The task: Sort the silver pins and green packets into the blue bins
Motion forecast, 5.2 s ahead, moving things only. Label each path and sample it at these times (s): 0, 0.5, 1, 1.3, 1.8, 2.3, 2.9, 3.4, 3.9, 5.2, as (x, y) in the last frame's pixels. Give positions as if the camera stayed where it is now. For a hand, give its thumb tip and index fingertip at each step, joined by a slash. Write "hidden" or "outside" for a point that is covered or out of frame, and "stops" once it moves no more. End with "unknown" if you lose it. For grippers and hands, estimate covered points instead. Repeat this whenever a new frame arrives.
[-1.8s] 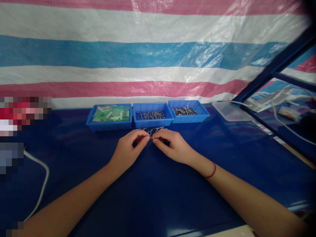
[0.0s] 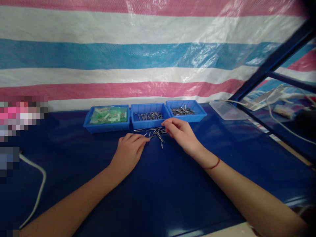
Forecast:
silver pin: hidden hidden hidden hidden hidden hidden (142, 136) (146, 143) (148, 146) (149, 141)
left hand: (145, 144)/(150, 142) (147, 142)/(150, 135) (145, 138)/(143, 137) (145, 139)/(144, 139) (145, 139)/(145, 139) (146, 141)/(148, 143) (142, 141)/(141, 133) (140, 141)/(139, 142) (145, 143)/(144, 143) (145, 140)/(145, 139)
right hand: (165, 123)/(163, 127) (152, 143)/(150, 144) (153, 139)/(150, 141) (153, 140)/(148, 139) (154, 138)/(151, 136) (154, 140)/(153, 140) (181, 109)/(176, 114) (154, 141)/(150, 140) (152, 146)/(150, 144) (150, 145)/(149, 148)

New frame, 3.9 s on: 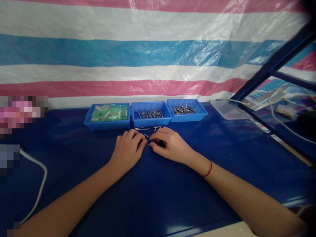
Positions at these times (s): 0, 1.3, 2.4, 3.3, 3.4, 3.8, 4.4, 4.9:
silver pin: (149, 144) (149, 139) (183, 109) hidden hidden hidden hidden hidden
left hand: (145, 141)/(144, 141) (146, 138)/(145, 137) (146, 140)/(148, 137) (147, 141)/(149, 142) (145, 138)/(149, 138) (147, 138)/(149, 139) (149, 141)/(151, 141) (147, 140)/(146, 140)
right hand: (152, 144)/(150, 142) (150, 143)/(149, 146) (187, 107)/(180, 114) (159, 131)/(157, 136) (156, 138)/(153, 138) (152, 141)/(151, 141) (154, 139)/(152, 140) (154, 140)/(152, 142)

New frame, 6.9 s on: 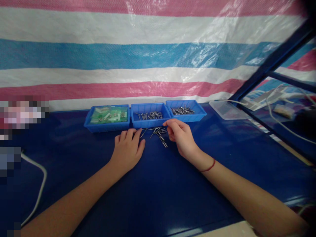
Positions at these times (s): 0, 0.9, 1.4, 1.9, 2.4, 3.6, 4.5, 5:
silver pin: (143, 134) (146, 138) (148, 138) (150, 137) (149, 138) hidden hidden hidden
left hand: (143, 141)/(142, 130) (143, 140)/(146, 138) (144, 138)/(147, 135) (148, 140)/(151, 139) (149, 142)/(151, 143) (145, 143)/(149, 140) (146, 141)/(149, 133) (148, 143)/(150, 134)
right hand: (168, 123)/(164, 127) (166, 124)/(162, 128) (152, 143)/(149, 140) (152, 139)/(151, 141) (152, 141)/(151, 141) (170, 120)/(166, 123) (153, 138)/(152, 138) (152, 140)/(152, 140)

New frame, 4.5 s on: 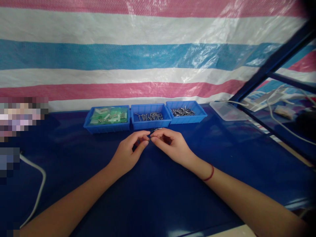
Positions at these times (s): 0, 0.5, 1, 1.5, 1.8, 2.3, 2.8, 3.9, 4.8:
silver pin: (150, 138) (149, 139) (151, 140) (165, 115) hidden hidden hidden hidden hidden
left hand: (146, 142)/(149, 134) (148, 145)/(151, 135) (149, 145)/(148, 144) (147, 143)/(148, 136) (150, 147)/(153, 143) (151, 149)/(153, 139) (149, 149)/(153, 142) (149, 149)/(153, 143) (152, 149)/(154, 143)
right hand: (153, 140)/(152, 139) (152, 141)/(152, 142) (154, 142)/(153, 143) (167, 122)/(163, 124) (178, 113)/(173, 116) (167, 122)/(162, 127) (159, 137)/(161, 134) (156, 141)/(152, 141) (152, 141)/(152, 141)

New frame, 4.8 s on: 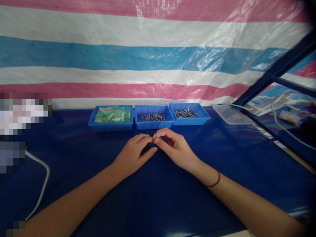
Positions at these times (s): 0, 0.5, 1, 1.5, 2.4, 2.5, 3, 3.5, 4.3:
silver pin: (155, 140) (153, 140) (149, 140) (181, 109) hidden hidden hidden hidden hidden
left hand: (155, 149)/(156, 144) (154, 147)/(156, 146) (151, 143)/(149, 143) (150, 144)/(152, 139) (146, 140)/(150, 135) (145, 139)/(148, 132) (151, 143)/(151, 132) (153, 145)/(153, 145) (155, 152)/(160, 149)
right hand: (156, 141)/(155, 141) (155, 142)/(156, 142) (158, 140)/(156, 142) (178, 117)/(176, 120) (159, 135)/(159, 140) (158, 137)/(155, 137) (155, 143)/(154, 144) (156, 142)/(153, 142) (186, 112)/(181, 112)

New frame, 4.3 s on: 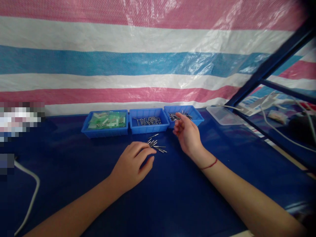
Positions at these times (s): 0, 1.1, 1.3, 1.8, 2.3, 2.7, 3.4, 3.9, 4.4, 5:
left hand: (151, 158)/(155, 154) (142, 145)/(144, 147) (145, 147)/(143, 140) (144, 146)/(144, 147) (144, 146)/(144, 146) (143, 145)/(144, 142) (148, 154)/(154, 148) (142, 147)/(148, 144) (146, 148)/(147, 138) (143, 144)/(144, 145)
right hand: (180, 116)/(176, 115) (150, 147)/(145, 147) (150, 147)/(145, 147) (148, 149)/(144, 146) (150, 147)/(147, 148) (151, 144)/(152, 148) (170, 125)/(168, 124) (157, 140)/(152, 141) (152, 144)/(150, 146) (151, 146)/(149, 148)

